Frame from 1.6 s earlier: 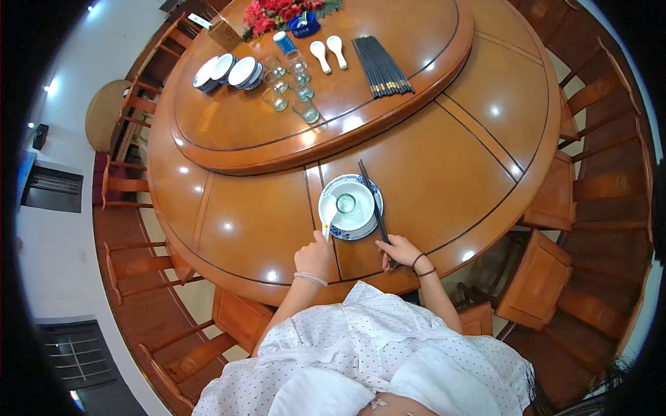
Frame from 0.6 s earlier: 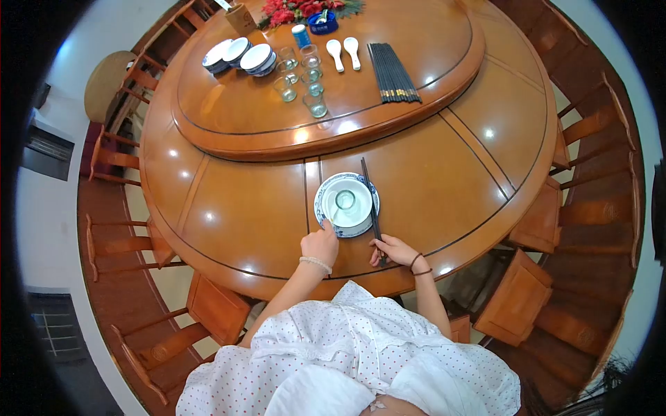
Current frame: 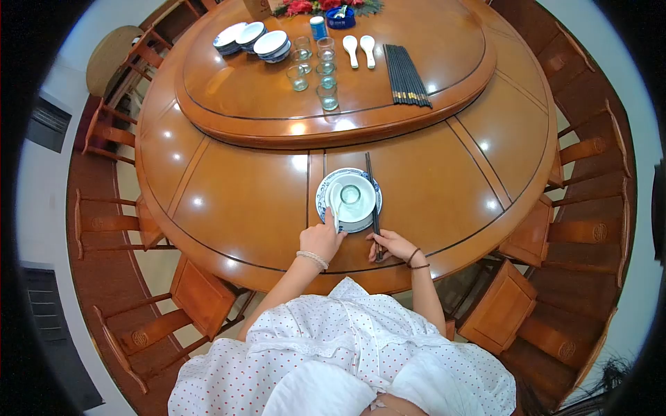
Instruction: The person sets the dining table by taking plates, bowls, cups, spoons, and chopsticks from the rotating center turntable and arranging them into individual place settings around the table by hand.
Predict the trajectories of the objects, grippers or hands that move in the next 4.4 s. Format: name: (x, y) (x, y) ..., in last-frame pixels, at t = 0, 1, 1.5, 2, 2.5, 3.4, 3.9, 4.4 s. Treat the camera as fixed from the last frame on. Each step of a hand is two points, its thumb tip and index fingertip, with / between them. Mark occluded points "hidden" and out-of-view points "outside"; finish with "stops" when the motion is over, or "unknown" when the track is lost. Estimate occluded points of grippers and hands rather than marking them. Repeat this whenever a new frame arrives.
blue and white plate: (229, 34) (229, 34) (229, 34) (229, 34) (229, 35) (223, 36) (190, 138) (209, 182)
left hand: (344, 233)/(324, 209) (316, 232)/(296, 209) (232, 191)/(234, 192) (185, 139)/(189, 143) (216, 40)/(214, 45) (212, 46)/(214, 44) (174, 143)/(176, 134) (191, 185)/(197, 175)
right hand: (375, 235)/(367, 241) (392, 235)/(391, 236) (282, 169)/(283, 172) (226, 105)/(237, 95) (238, 62)/(249, 53) (251, 51)/(268, 44) (277, 46)/(282, 48) (253, 42)/(258, 40)

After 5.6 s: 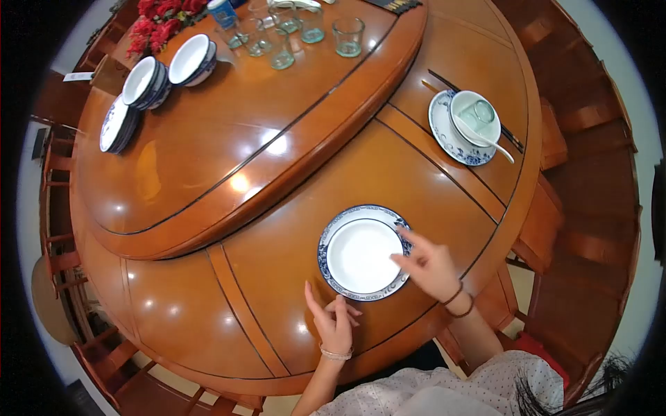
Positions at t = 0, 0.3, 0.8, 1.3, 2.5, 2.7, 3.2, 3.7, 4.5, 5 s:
round wooden turntable: (237, 102) (232, 98) (242, 93) (250, 121) stops
small clear glass cup: (349, 37) (349, 37) (349, 37) (314, 71) (353, 231) (364, 230) (380, 236) stops
white ceramic spoon: outside outside outside outside (309, 45) (308, 56) (413, 184) (344, 285) (364, 265) (369, 261)
pair of black chopsticks: hidden hidden hidden hidden hidden hidden hidden hidden (335, 57) (343, 81)
left hand: (339, 298)/(308, 282) (301, 282)/(268, 272) (311, 143)/(297, 130) (333, 88)/(295, 69) (372, 254)/(359, 223) (378, 252)/(373, 213) (388, 250)/(381, 207) (367, 292)/(377, 293) (377, 270)/(383, 296) (370, 271)/(377, 300)
right hand: (396, 258)/(400, 233) (342, 132)/(343, 98) (312, 171)/(326, 111) (337, 150)/(342, 149) (274, 44)/(284, 45) (315, 58)/(312, 66) (446, 225)/(442, 226) (387, 317)/(385, 319) (338, 111)/(352, 78) (364, 115)/(374, 98)

